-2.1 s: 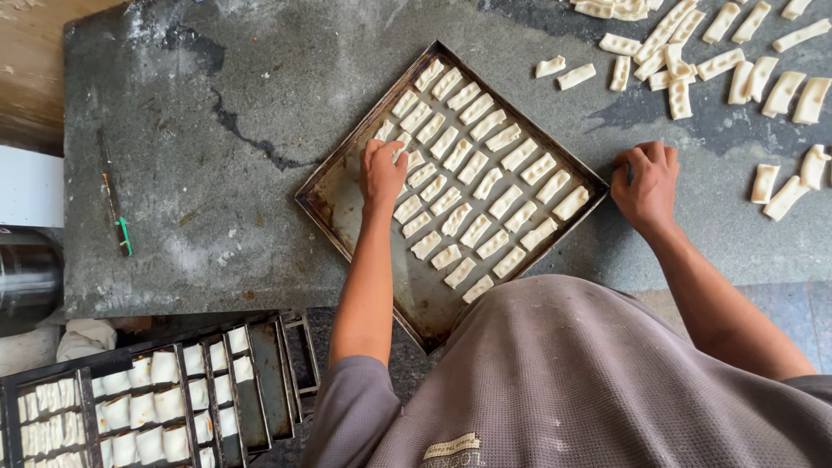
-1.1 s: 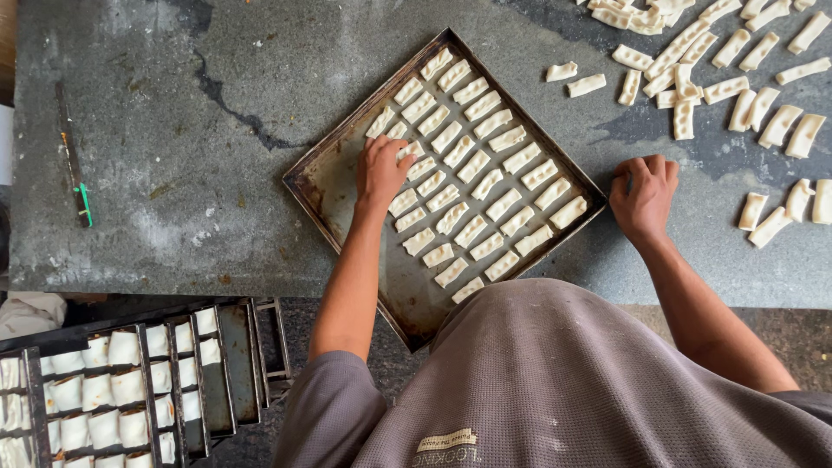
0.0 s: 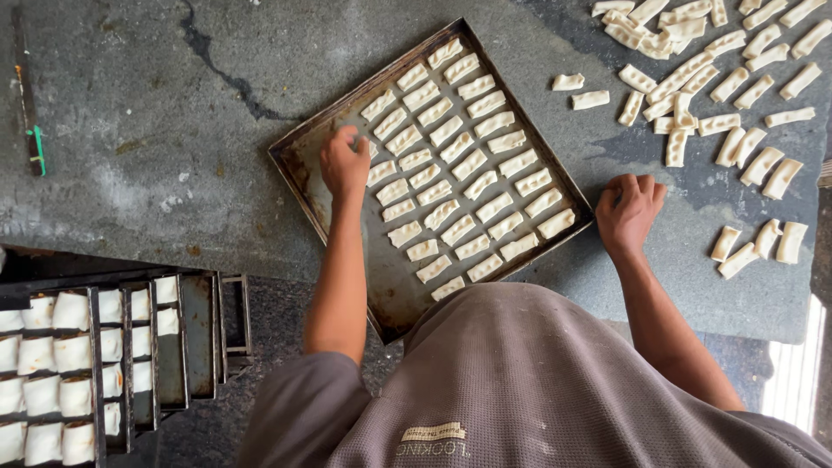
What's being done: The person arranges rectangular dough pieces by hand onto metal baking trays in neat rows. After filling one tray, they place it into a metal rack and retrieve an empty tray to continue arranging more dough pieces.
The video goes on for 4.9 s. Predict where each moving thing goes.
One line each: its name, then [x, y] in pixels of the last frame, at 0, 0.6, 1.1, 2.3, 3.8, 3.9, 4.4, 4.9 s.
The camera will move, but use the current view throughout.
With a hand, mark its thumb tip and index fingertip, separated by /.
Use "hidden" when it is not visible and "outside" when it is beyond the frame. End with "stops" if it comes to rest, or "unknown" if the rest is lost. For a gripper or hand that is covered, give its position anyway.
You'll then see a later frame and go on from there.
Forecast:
dimpled rectangular dough piece: [368, 149] [363, 152] [378, 130] stops
rectangular dough piece: [725, 243] [725, 243] hidden [737, 241] [444, 281] [428, 295] [421, 297] [421, 297]
left hand: [364, 142]/[354, 135] [361, 160]/[358, 139] [479, 124]/[472, 95] [680, 162]/[672, 155] [311, 224]/[308, 225] [309, 244]/[305, 242] [405, 299]/[403, 286] [435, 265]/[426, 242]
right hand: [616, 192]/[612, 189] [617, 195]/[615, 187] [744, 232]/[745, 211] [739, 236]/[739, 231] [439, 285]/[438, 276] [423, 298]/[422, 291] [462, 267]/[461, 263] [759, 192]/[768, 183]

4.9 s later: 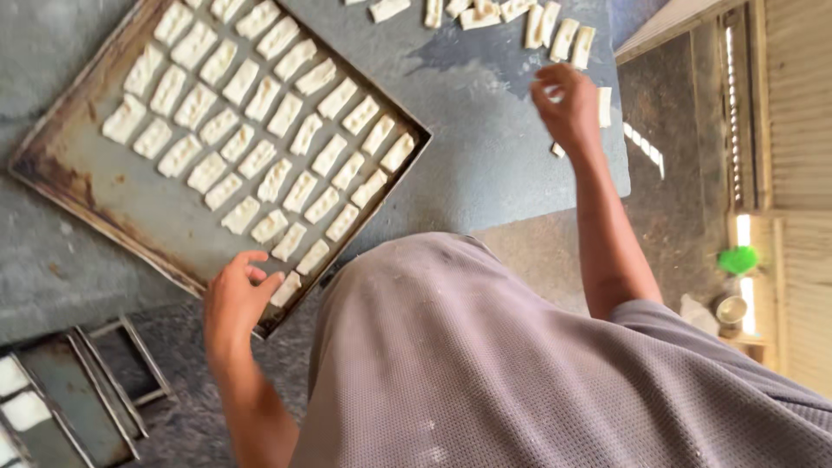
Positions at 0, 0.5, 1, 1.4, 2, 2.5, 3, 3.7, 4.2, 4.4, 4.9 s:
rectangular dough piece: [584, 47] [560, 42] [533, 69] [386, 162] [257, 299] [259, 316] stops
rectangular dough piece: [564, 39] [564, 39] [564, 39] [564, 39] [547, 43] [351, 136] [220, 314] hidden hidden hidden [234, 305]
rectangular dough piece: [534, 27] [534, 27] [534, 27] [534, 27] [534, 27] [534, 27] [534, 27] [534, 27] [534, 27] [513, 41] [480, 52]
rectangular dough piece: [549, 23] [549, 23] [549, 23] [549, 23] [549, 23] [549, 23] [549, 23] [549, 23] [549, 23] [524, 31] [488, 40]
left hand: [280, 275]/[261, 256] [375, 199]/[358, 178] [402, 175]/[387, 153] [386, 170]/[380, 159] [260, 298]/[250, 293] [258, 314]/[241, 316] [231, 310]/[223, 309] [240, 288]/[199, 279] [358, 176]/[329, 148] [374, 189]/[349, 163] [371, 180]/[347, 160]
right hand: [529, 85]/[533, 75] [553, 53]/[552, 29] [536, 62]/[537, 54] [489, 66]/[484, 67] [542, 48]/[539, 33] [367, 122]/[361, 112] [284, 203]/[279, 203] [475, 77]/[474, 74] [521, 37]/[515, 11] [510, 44]/[514, 21] [481, 47]/[492, 40]

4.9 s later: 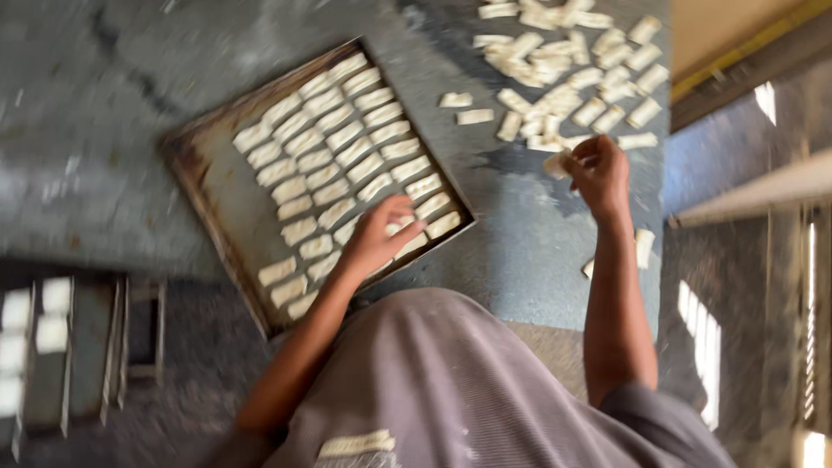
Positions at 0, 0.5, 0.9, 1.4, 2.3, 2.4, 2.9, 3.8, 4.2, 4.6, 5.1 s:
rectangular dough piece: [558, 164] [336, 236] [339, 235] [341, 233] [244, 255] [248, 257] [251, 253] [266, 250] stops
rectangular dough piece: [568, 157] [342, 248] [316, 260] [353, 231] [342, 225] [334, 224] [296, 227] [296, 221] [263, 228] stops
rectangular dough piece: [621, 247] [621, 247] [621, 247] [621, 247] [621, 247] [621, 247] [621, 247] [621, 247] [626, 242] [630, 238] [623, 222]
rectangular dough piece: [643, 248] [643, 248] [643, 248] [643, 248] [643, 248] [643, 248] [643, 248] [643, 248] [645, 243] [647, 237] [628, 224]
left hand: [422, 226]/[411, 202] [333, 237]/[333, 235] [313, 249]/[310, 242] [367, 255]/[360, 250] [231, 259]/[229, 252] [231, 262]/[229, 257] [236, 259]/[236, 254] [270, 231]/[270, 218] [254, 213]/[254, 207] [382, 191]/[388, 186] [341, 225]/[344, 220]
right hand: [562, 160]/[574, 158] [358, 236]/[361, 219] [320, 239]/[318, 225] [364, 223]/[368, 209] [345, 227]/[348, 208] [336, 227]/[339, 208] [294, 231]/[294, 212] [370, 203]/[373, 196] [612, 211]/[617, 208] [632, 237]/[655, 250] [616, 236]/[629, 227]

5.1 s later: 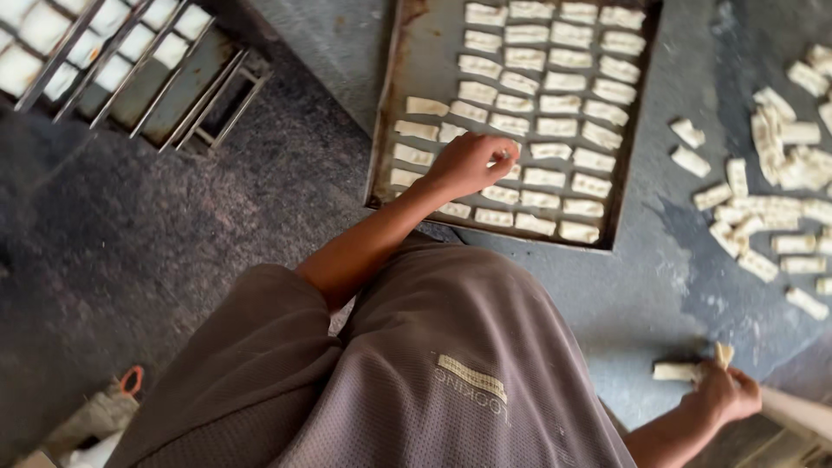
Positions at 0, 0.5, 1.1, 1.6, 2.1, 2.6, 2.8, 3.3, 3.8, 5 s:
rectangular dough piece: [722, 355] [701, 273] [487, 153] [397, 91] [434, 82] [433, 86] [431, 88] [431, 88] [431, 88] [440, 84]
rectangular dough piece: [725, 360] [704, 274] [513, 140] [517, 146] [516, 156] [451, 46] [410, 49] [434, 67] [442, 54] [442, 54]
left hand: [512, 163]/[516, 160] [489, 165]/[491, 155] [494, 170]/[494, 165] [403, 108]/[401, 91] [432, 82]/[429, 74] [417, 79]/[407, 73] [413, 75]/[401, 53] [425, 63]/[424, 55] [440, 51]/[439, 32] [435, 77]/[437, 63]
right hand: [704, 360]/[724, 362] [688, 281]/[701, 285] [524, 163]/[533, 161] [532, 167]/[533, 168] [527, 173]/[529, 172] [461, 74]/[466, 59] [436, 74]/[426, 51] [561, 172]/[567, 157] [622, 265]/[653, 261] [620, 278]/[644, 270]

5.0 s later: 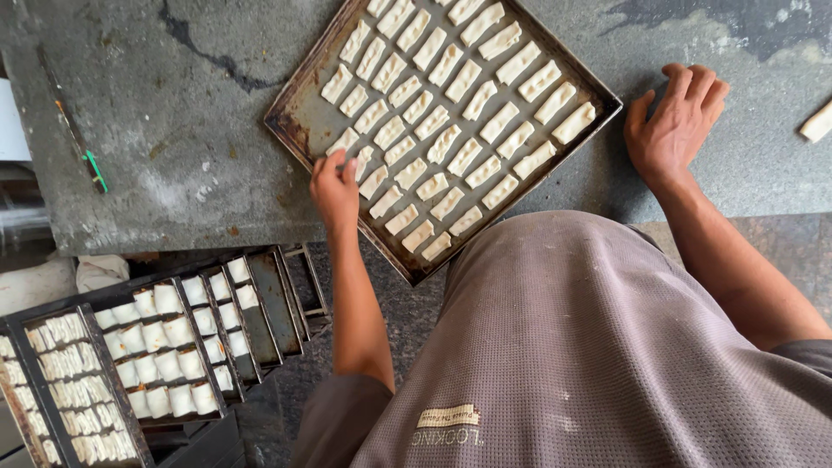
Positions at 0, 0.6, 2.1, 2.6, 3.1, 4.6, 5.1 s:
rectangular dough piece: [361, 162] [362, 160] [393, 163] stops
rectangular dough piece: outside outside outside outside outside [336, 136] [337, 141]
rectangular dough piece: outside outside outside outside hidden [545, 32] [434, 179]
rectangular dough piece: hidden hidden hidden hidden hidden [600, 2] [458, 141]
left hand: [353, 164]/[344, 155] [354, 169]/[345, 165] [494, 103]/[492, 89] outside outside [324, 146]/[316, 143] [334, 174]/[330, 173]
right hand: [655, 110]/[665, 83] [655, 111]/[661, 87] outside outside unknown

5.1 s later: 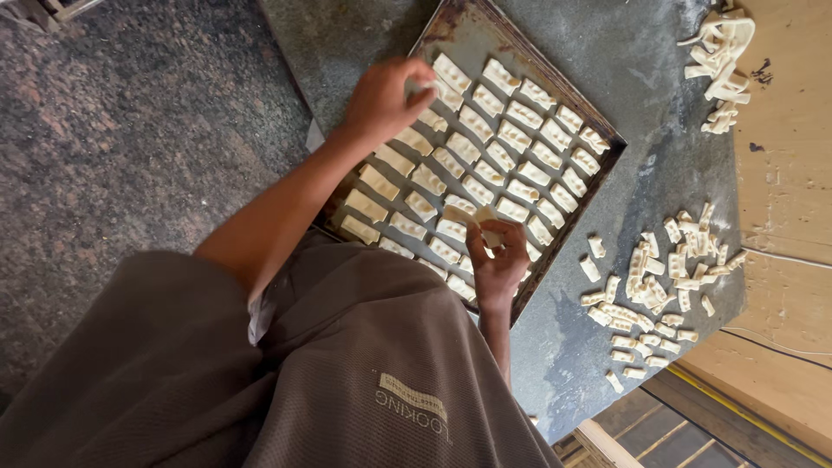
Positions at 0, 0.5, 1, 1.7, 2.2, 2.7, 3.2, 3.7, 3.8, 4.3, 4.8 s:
rectangular dough piece: [460, 216] [443, 214] [404, 136] [484, 31] [481, 22] [481, 22] [483, 25] [485, 32] [484, 33] [484, 26] [484, 26]
rectangular dough piece: [485, 220] [472, 206] [477, 229] [495, 228] [502, 137] [470, 56] [470, 56] [470, 56] [470, 56] [470, 54] [451, 11]
left hand: [436, 93]/[432, 83] [446, 230]/[432, 213] [406, 145]/[385, 147] [478, 20]/[478, 15] [464, 44]/[456, 30] [425, 66]/[424, 58] [465, 42]/[456, 35] [473, 24]/[484, 10] [474, 24]/[478, 14] [469, 61]/[469, 34] [466, 11]/outside
right hand: [474, 224]/[481, 223] [459, 226]/[471, 225] [475, 249]/[479, 244] [500, 235]/[503, 231] [513, 132]/[518, 123] [499, 71]/[505, 64] [551, 260]/[552, 256] [546, 317]/[549, 314] [542, 327]/[543, 322] stops

